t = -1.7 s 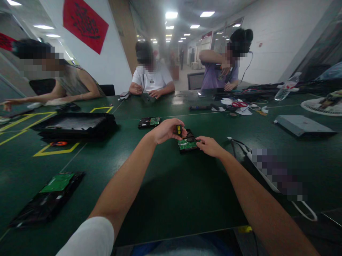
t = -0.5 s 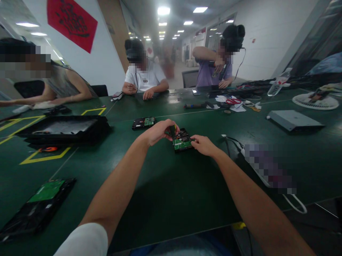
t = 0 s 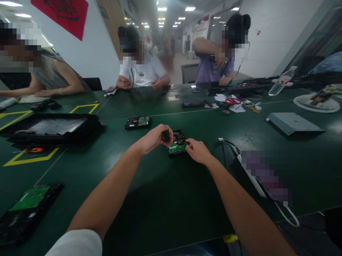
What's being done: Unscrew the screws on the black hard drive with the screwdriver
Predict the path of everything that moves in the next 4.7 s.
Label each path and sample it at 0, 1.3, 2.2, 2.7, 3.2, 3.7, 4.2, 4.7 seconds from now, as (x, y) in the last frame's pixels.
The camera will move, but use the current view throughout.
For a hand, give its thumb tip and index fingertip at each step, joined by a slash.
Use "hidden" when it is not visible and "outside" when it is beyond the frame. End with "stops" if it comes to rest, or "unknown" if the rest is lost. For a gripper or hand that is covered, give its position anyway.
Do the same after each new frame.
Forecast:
black hard drive with green circuit board: (177, 144) (174, 133) (174, 142) (174, 148) (180, 151) (176, 145) stops
yellow and black screwdriver: (168, 137) (174, 131) (174, 132) (179, 134) (190, 134) (191, 126) (186, 126) (184, 126)
left hand: (169, 125)/(173, 136) (175, 128)/(173, 133) (170, 126)/(170, 124) (165, 152)/(162, 144) (177, 163)/(187, 147) (181, 154)/(178, 141) (180, 152)/(177, 139) (179, 151)/(177, 139)
right hand: (187, 145)/(185, 142) (181, 132)/(179, 126) (175, 136)/(167, 130) (181, 138)/(174, 136) (190, 137)/(184, 135) (189, 129)/(189, 126) (185, 125)/(183, 125) (185, 121)/(184, 124)

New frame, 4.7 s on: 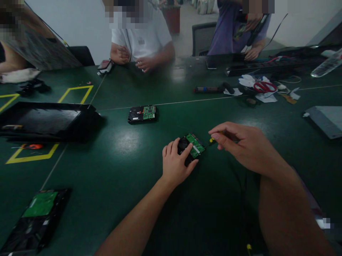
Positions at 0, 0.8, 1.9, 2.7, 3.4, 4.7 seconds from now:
black hard drive with green circuit board: (189, 149) (190, 149) (191, 150) (188, 146) (187, 139) (187, 138)
yellow and black screwdriver: (212, 141) (214, 143) (217, 140) (216, 136) (211, 127) (211, 124)
left hand: (195, 159)/(193, 143) (196, 160)/(193, 145) (196, 160)/(192, 144) (191, 158)/(190, 144) (191, 149)/(190, 137) (190, 150)/(189, 136)
right hand: (215, 134)/(210, 134) (217, 136)/(210, 139) (221, 135)/(212, 132) (217, 132)/(211, 125) (216, 123)/(214, 120) (215, 124)/(213, 118)

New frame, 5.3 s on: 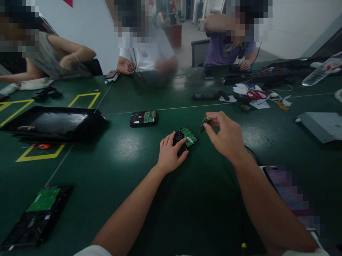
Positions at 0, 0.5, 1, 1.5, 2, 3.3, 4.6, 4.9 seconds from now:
yellow and black screwdriver: (204, 126) (202, 127) (204, 126) (203, 126) (203, 126) (204, 125) (200, 133) (199, 129)
right hand: (206, 125)/(205, 117) (206, 123)/(206, 120) (206, 125)/(205, 120) (206, 124)/(205, 120) (207, 126)/(203, 119) (204, 126)/(204, 117) (199, 124)/(194, 124) (201, 120)/(196, 123)

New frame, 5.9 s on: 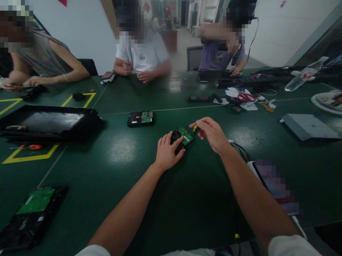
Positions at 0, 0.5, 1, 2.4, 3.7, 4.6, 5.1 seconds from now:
right hand: (196, 120)/(197, 124) (197, 121)/(196, 124) (207, 120)/(197, 123) (200, 122)/(197, 122) stops

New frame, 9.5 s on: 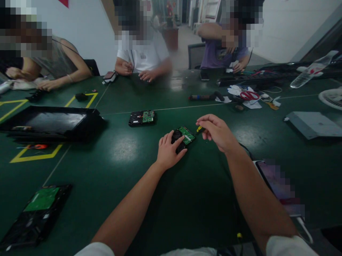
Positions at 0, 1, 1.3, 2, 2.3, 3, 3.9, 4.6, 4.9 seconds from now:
yellow and black screwdriver: (199, 129) (200, 128) (196, 126) (199, 129) (196, 127) (197, 130) (187, 130) (192, 130) (195, 130)
right hand: (199, 122)/(198, 123) (199, 118)/(196, 123) (199, 119)/(194, 120) (198, 121)/(194, 124) (197, 122)/(195, 121) (198, 123)/(196, 125) (181, 126)/(183, 127) (188, 127)/(190, 128) (194, 124)/(195, 125)

